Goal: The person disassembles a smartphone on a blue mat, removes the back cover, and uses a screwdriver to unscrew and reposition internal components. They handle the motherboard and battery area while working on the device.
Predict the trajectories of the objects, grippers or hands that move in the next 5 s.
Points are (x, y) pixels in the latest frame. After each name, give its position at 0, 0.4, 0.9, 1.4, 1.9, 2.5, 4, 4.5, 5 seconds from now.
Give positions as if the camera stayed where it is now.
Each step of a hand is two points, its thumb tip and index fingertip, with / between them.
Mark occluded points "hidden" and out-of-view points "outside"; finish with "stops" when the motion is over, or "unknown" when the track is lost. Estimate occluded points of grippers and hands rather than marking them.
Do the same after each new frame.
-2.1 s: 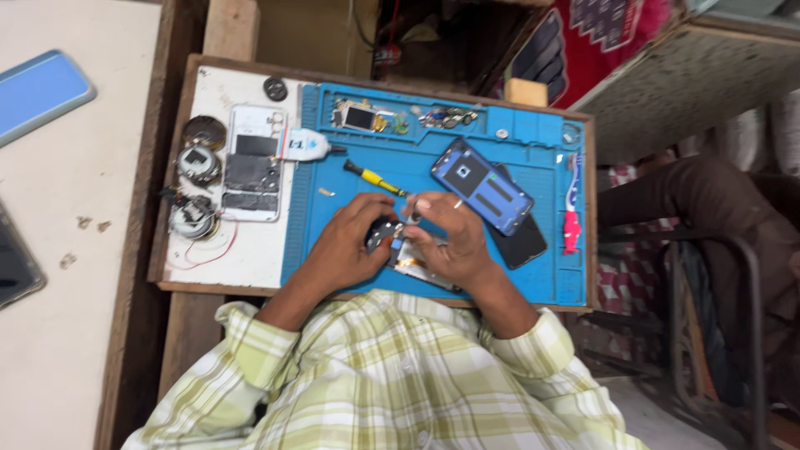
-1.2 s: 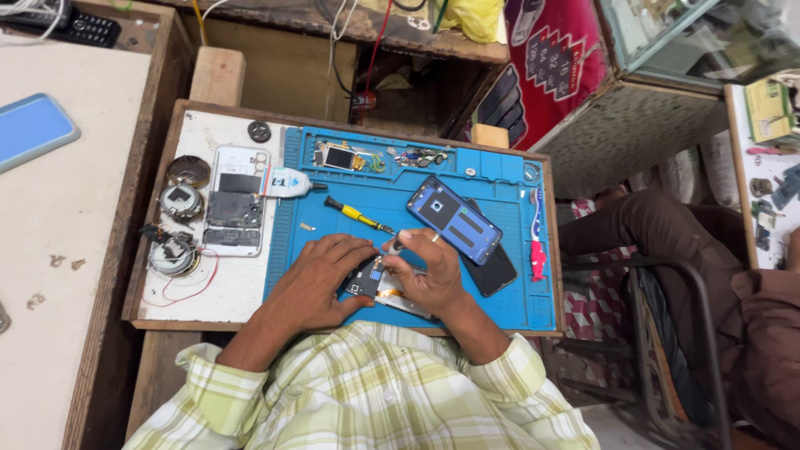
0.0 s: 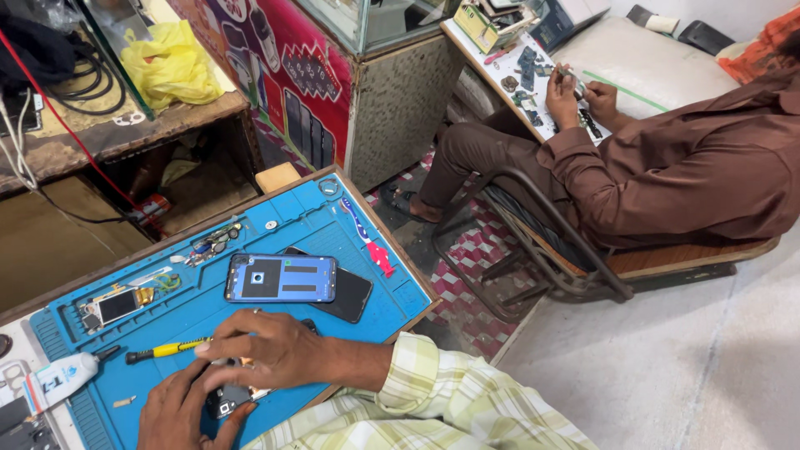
white and black precision screwdriver: hidden (239, 359) (225, 365) (209, 375) (204, 374) (209, 378) (219, 359) (217, 361) (213, 363)
right hand: (216, 379)/(202, 351) (219, 383)/(207, 355) (219, 374)/(207, 356) (211, 385)/(197, 369) (208, 381)/(190, 367) (219, 377)/(195, 369) (233, 377)/(204, 345) (231, 379)/(201, 348) (227, 381)/(193, 351)

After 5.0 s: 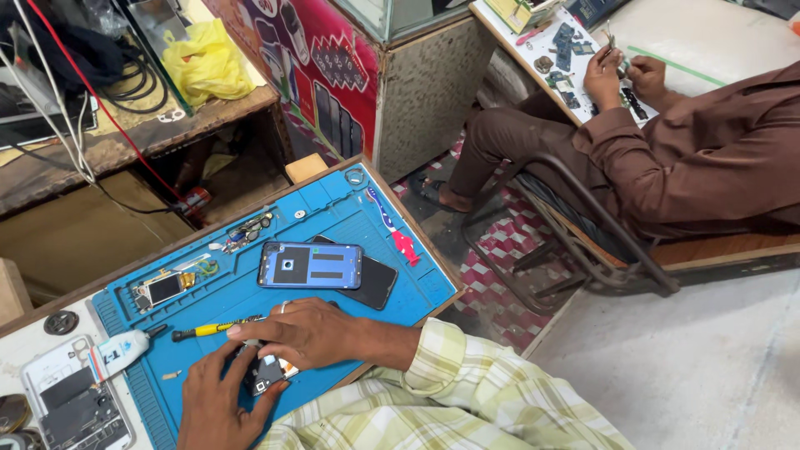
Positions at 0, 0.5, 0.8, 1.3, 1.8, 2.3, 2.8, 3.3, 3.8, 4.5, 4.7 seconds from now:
white and black precision screwdriver: (250, 340) (253, 340) (265, 330) (271, 336) (265, 332) (267, 326) (276, 316) (384, 191) (393, 185) (378, 193) (373, 195)
left hand: (282, 386)/(254, 345) (285, 386)/(255, 343) (285, 381)/(257, 340) (289, 386)/(260, 342) (290, 384)/(261, 338) (289, 383)/(260, 344) (287, 383)/(262, 344) (286, 386)/(272, 359) (286, 389)/(267, 354) stops
right hand: (263, 358)/(232, 329) (267, 353)/(237, 329) (267, 351)/(248, 316) (275, 349)/(259, 327) (273, 341)/(257, 323) (273, 342)/(259, 316) (277, 330)/(274, 292) (364, 211)/(409, 169) (377, 201)/(420, 167) (367, 213)/(400, 173) (360, 211)/(394, 169)

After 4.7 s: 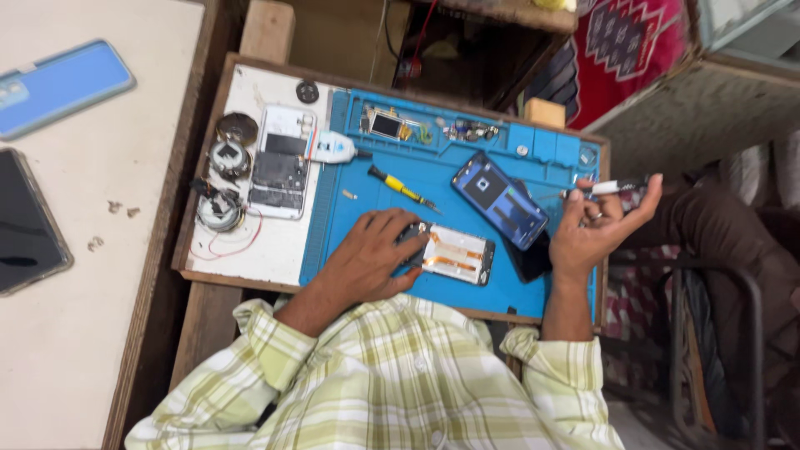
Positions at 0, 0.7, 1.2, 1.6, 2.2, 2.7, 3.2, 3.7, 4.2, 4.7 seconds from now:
white and black precision screwdriver: (606, 188) (598, 186) (487, 209) (461, 217) (454, 220) (446, 221) (443, 218) (446, 207) (444, 206) (436, 207)
opened smartphone with exposed internals: (446, 251) (446, 251) (441, 252) (434, 251) (434, 249) (437, 249) (436, 246) (431, 228) stops
left hand: (416, 272)/(423, 237) (416, 271)/(422, 237) (416, 278)/(420, 233) (419, 275)/(415, 222) (418, 272)/(415, 219) (416, 269)/(415, 223) (416, 267)/(416, 219) (403, 239)/(402, 187) (335, 112)/(324, 61) (386, 257)/(405, 215)
right hand: (577, 191)/(656, 181) (570, 191)/(645, 177) (469, 220)/(528, 192) (446, 229)/(488, 200) (438, 234)/(475, 207) (438, 225)/(465, 208) (444, 228)/(459, 211) (436, 215)/(453, 196) (434, 210)/(460, 196) (430, 211)/(447, 195)

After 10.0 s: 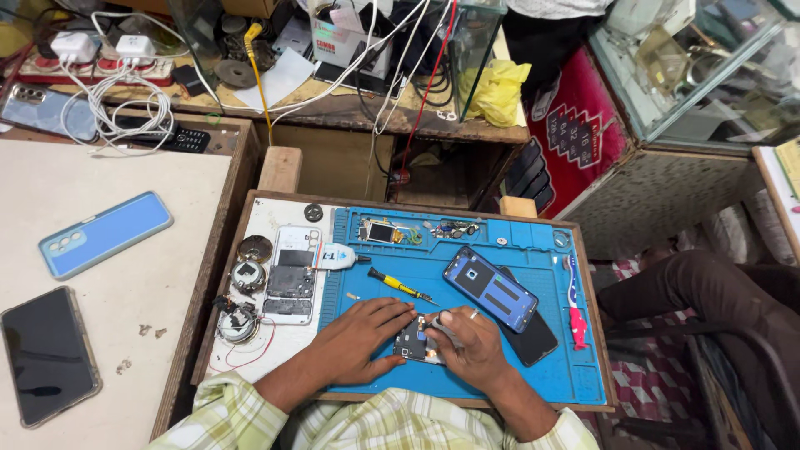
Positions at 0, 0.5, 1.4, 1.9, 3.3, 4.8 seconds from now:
left hand: (399, 365)/(411, 312) (401, 362)/(411, 311) (399, 365)/(412, 313) (401, 364)/(409, 314) outside/(563, 442) unknown
right hand: (427, 333)/(443, 312) (429, 327)/(444, 305) (428, 330)/(446, 305) (426, 334)/(442, 314) (438, 328)/(458, 303) unknown

